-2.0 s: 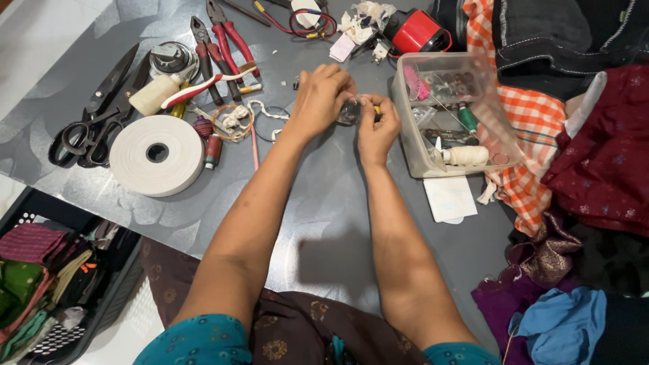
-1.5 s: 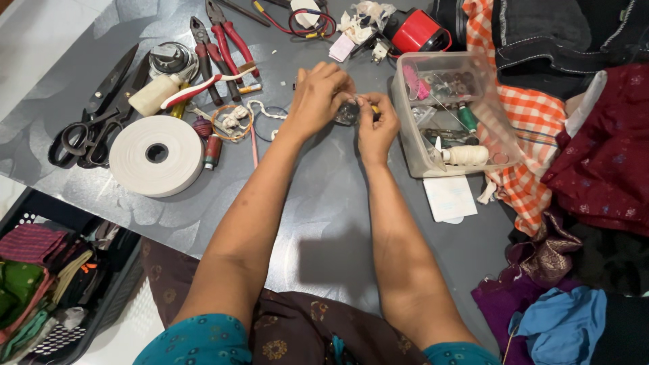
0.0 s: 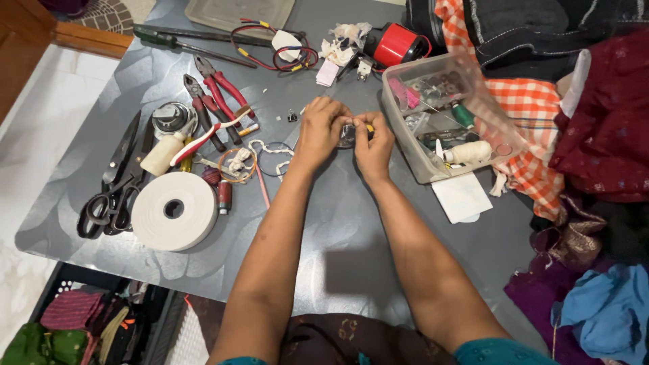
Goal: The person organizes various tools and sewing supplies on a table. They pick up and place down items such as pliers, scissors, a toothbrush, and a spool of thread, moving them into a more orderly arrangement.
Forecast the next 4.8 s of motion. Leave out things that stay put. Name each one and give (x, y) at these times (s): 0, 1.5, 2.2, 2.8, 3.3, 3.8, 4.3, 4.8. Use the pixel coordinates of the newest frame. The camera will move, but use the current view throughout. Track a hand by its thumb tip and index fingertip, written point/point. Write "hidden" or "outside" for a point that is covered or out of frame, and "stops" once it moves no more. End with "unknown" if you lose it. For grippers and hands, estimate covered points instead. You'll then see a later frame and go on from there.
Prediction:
small clear bag of metal fasteners: (347, 134) (351, 133) (500, 92) (474, 111) (452, 126) stops
small dark metal parts: (292, 117) (292, 117) (292, 117) (292, 117) (292, 117) (290, 113) (273, 116) hidden
left hand: (348, 118)/(344, 116) (350, 119)/(348, 116) (490, 78)/(489, 66) (465, 85)/(467, 77) (286, 125)/(289, 122) (287, 108)/(286, 104) (266, 97)/(277, 98) (299, 104)/(295, 108)
right hand: (359, 119)/(360, 119) (365, 125)/(371, 113) (363, 120)/(365, 135) (366, 117)/(365, 134) (373, 111)/(370, 132) (357, 124)/(361, 131) (327, 151)/(332, 147) (362, 124)/(362, 124)

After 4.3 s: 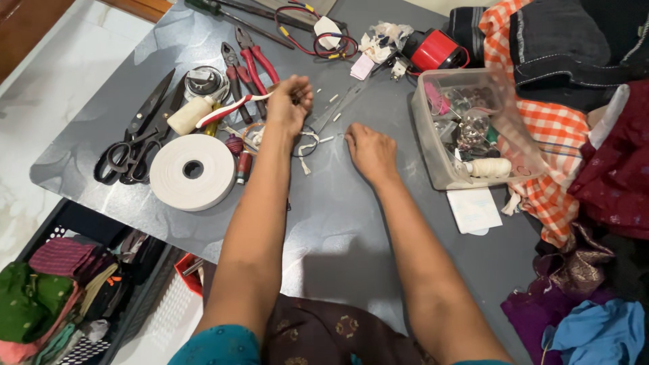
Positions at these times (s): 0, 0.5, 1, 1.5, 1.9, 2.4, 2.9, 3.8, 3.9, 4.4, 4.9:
small yellow tool: hidden (393, 123) (405, 134) (393, 133) (390, 136) (388, 140) (390, 138) hidden hidden hidden hidden
small dark metal parts: (297, 96) hidden hidden hidden hidden hidden hidden hidden hidden hidden (385, 131)
left hand: (294, 76)/(305, 79) (324, 88)/(320, 93) (320, 116)/(309, 105) (337, 119)/(333, 112) (315, 89)/(317, 94) (304, 100)/(296, 105) (334, 141)/(324, 131) (417, 116)/(411, 114) (416, 110)/(409, 110) (395, 103)/(392, 99) (292, 94)/(294, 91)
right hand: (346, 137)/(352, 134) (384, 117)/(384, 117) (412, 120)/(408, 122) (392, 120)/(391, 106) (405, 109)/(391, 128) (407, 106)/(391, 133) (409, 105)/(394, 130) (408, 115)/(381, 106) (407, 112)/(379, 105) (400, 110)/(382, 107) (397, 103)/(385, 122)

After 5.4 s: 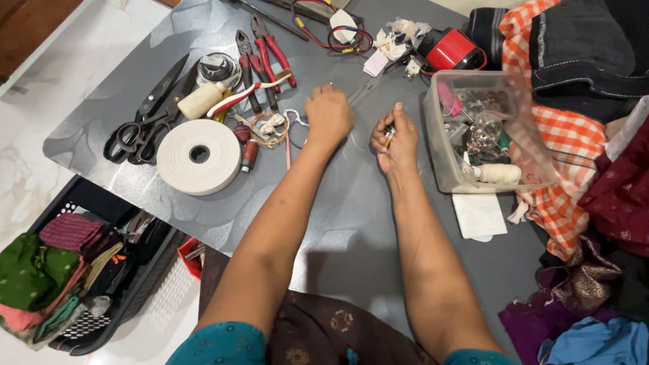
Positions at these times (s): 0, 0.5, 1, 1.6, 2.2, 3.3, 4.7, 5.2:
small yellow tool: (387, 141) (389, 141) (387, 142) (380, 125) (371, 130) (380, 122) (410, 127) (408, 127)
long metal needle: hidden hidden (351, 70) (349, 89) (338, 79) hidden hidden hidden
clear plastic ruler: (360, 93) (360, 93) (360, 93) (360, 93) (360, 93) (360, 93) (360, 93) (357, 109)
left hand: (344, 107)/(338, 100) (333, 104)/(330, 97) (347, 91)/(343, 99) (346, 89)/(350, 93) (335, 73)/(337, 70) (488, 160)/(504, 154) (340, 115)/(329, 104) (348, 135)/(340, 125)
right hand: (402, 105)/(391, 122) (401, 105)/(390, 122) (394, 107)/(386, 122) (362, 119)/(357, 126) (355, 126)/(357, 132) (365, 113)/(357, 109) (401, 111)/(394, 109) (400, 111)/(393, 110)

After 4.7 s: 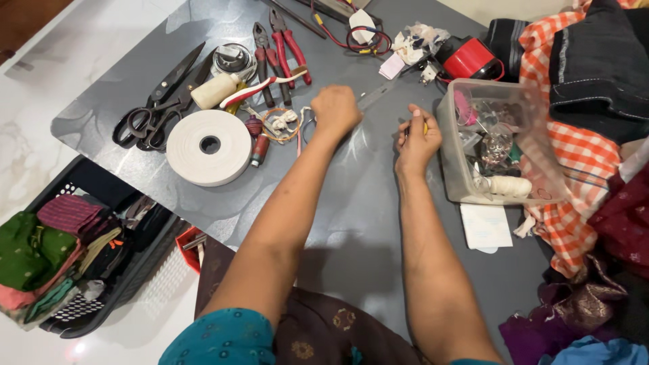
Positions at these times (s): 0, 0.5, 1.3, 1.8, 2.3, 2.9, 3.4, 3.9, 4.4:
small pale pink card: (391, 67) (391, 67) (391, 67) (391, 67) (391, 67) (391, 67) (391, 67) (391, 67) (389, 84)
red and black cable with white piece: (358, 29) (358, 29) (358, 29) (361, 13) (403, 46) stops
long green-handled screwdriver: (285, 9) (285, 9) (285, 9) (285, 9) (285, 9) (285, 9) (290, 8) (304, 21) (371, 68)
red-handled pliers: (286, 43) (286, 43) (286, 43) (286, 43) (286, 43) (286, 43) (284, 50) (328, 74) (372, 96)
red and white toothbrush: (263, 85) (263, 85) (263, 85) (263, 85) (263, 85) (263, 85) (263, 85) (285, 93) (339, 123)
clear plastic ruler: (373, 97) (380, 105) (372, 115) (367, 121) (367, 121) (367, 121) (367, 121) (367, 121) (388, 142)
left hand: (354, 111)/(344, 99) (362, 132)/(354, 121) (384, 62)/(381, 59) (380, 23)/(369, 4) (354, 36)/(354, 36) (317, 36)/(313, 14) (332, 53)/(317, 41) (317, 55)/(313, 34) (370, 74)/(355, 54)

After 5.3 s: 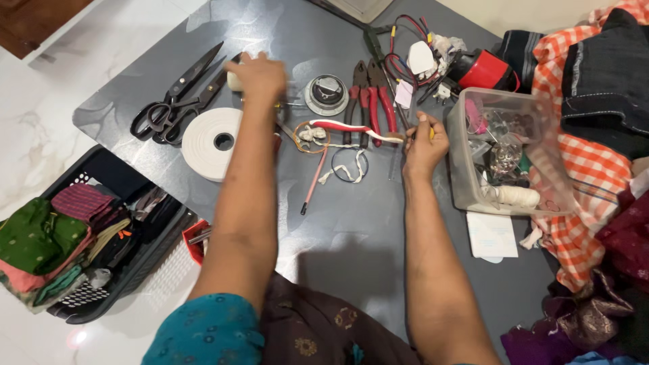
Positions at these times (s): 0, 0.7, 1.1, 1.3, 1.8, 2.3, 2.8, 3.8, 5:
small yellow tool: (432, 133) (431, 133) (432, 131) (431, 132) (431, 132) (429, 133) (430, 132) (432, 132) (411, 127)
cream oil bottle with nozzle: (239, 79) (298, 61) (304, 64) stops
yellow-handled screwdriver: (279, 103) (279, 103) (285, 100) (340, 96) (394, 127) stops
white cord: (328, 143) (328, 143) (328, 143) (328, 143) (328, 143) (328, 143) (328, 143) (344, 143) (393, 113)
left hand: (279, 84)/(276, 69) (308, 79)/(293, 41) (273, 112)/(268, 94) (327, 101)/(318, 95) (291, 107)/(273, 93) (303, 115)/(290, 93) (313, 76)/(313, 59) (334, 131)/(332, 121) (384, 120)/(380, 120)
right hand: (424, 116)/(418, 116) (425, 116)/(419, 115) (425, 116)/(419, 116) (425, 116)/(419, 115) (424, 116)/(418, 115) (423, 117)/(417, 116) (424, 115)/(417, 115) (422, 116)/(415, 122) (396, 116)/(395, 118)

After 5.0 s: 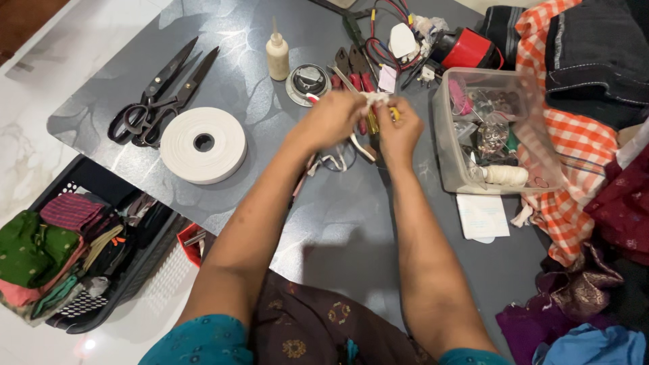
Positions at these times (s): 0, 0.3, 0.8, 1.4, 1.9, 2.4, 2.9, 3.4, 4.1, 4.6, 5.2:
white cord: (373, 100) (378, 90) (378, 97) (372, 101) (379, 96) (367, 107) (504, 151) hidden hidden hidden hidden
orange bangle: hidden (326, 158) (341, 179) stops
dark blue bangle: (337, 156) (335, 155) (331, 178) stops
red thread spool: (295, 172) (295, 172) (295, 172) (295, 172) (295, 172) (295, 172) (295, 172) (295, 172) (313, 157) (422, 87) hidden
left hand: (366, 108)/(362, 108) (368, 110)/(366, 110) (366, 107)/(366, 108) (364, 104)/(359, 104) (369, 112)/(365, 106) (369, 111)/(358, 103) (508, 157)/(518, 139) (515, 174)/(487, 165) (317, 166)/(315, 140) (423, 99)/(422, 67) (546, 130)/(539, 130)
right hand: (380, 103)/(379, 105) (382, 104)/(377, 102) (384, 102)/(381, 101) (381, 110)/(377, 110) (383, 102)/(379, 99) (376, 113)/(374, 105) (372, 109)/(369, 112) (375, 106)/(371, 114) (384, 107)/(378, 115) (394, 103)/(390, 107) (390, 101)/(387, 110)

